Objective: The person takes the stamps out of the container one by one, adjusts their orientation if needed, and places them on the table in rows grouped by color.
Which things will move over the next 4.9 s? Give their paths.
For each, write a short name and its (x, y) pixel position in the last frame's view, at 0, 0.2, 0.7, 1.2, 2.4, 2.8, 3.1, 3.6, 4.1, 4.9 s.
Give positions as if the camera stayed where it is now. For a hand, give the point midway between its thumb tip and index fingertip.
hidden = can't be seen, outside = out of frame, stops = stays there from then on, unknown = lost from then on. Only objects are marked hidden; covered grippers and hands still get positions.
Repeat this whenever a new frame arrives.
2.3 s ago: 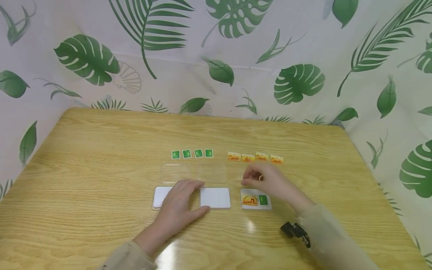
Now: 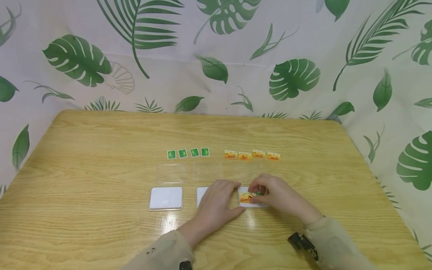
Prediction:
yellow and orange stamp: (246, 197) (246, 198) (247, 198) (251, 193) (285, 161) (288, 159) stops
right hand: (254, 192) (254, 192) (254, 191) (257, 187) (289, 159) stops

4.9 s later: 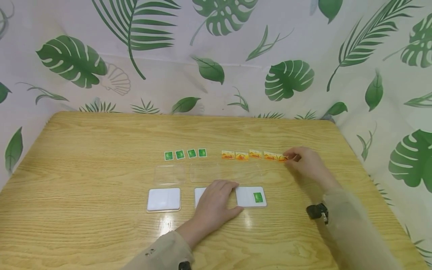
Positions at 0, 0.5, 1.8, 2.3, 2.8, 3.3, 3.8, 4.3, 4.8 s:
green stamp: (258, 197) (258, 197) (258, 196) (257, 195) (256, 193) (255, 191) (255, 190) (253, 188) (246, 175)
right hand: (284, 157) (269, 174) (262, 188) (261, 188) (260, 186) (259, 185) (260, 184) (258, 181) (253, 170)

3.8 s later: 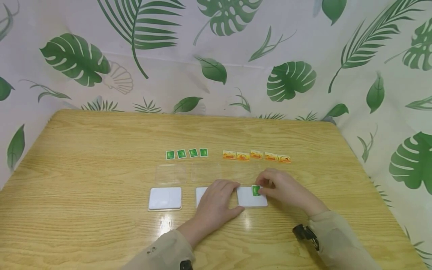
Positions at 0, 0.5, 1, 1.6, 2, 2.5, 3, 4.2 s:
green stamp: (256, 191) (254, 188) (247, 176) (227, 156) (217, 151) (214, 152) stops
right hand: (261, 184) (259, 181) (254, 170) (235, 151) (225, 146) (221, 147) (221, 147) (254, 162)

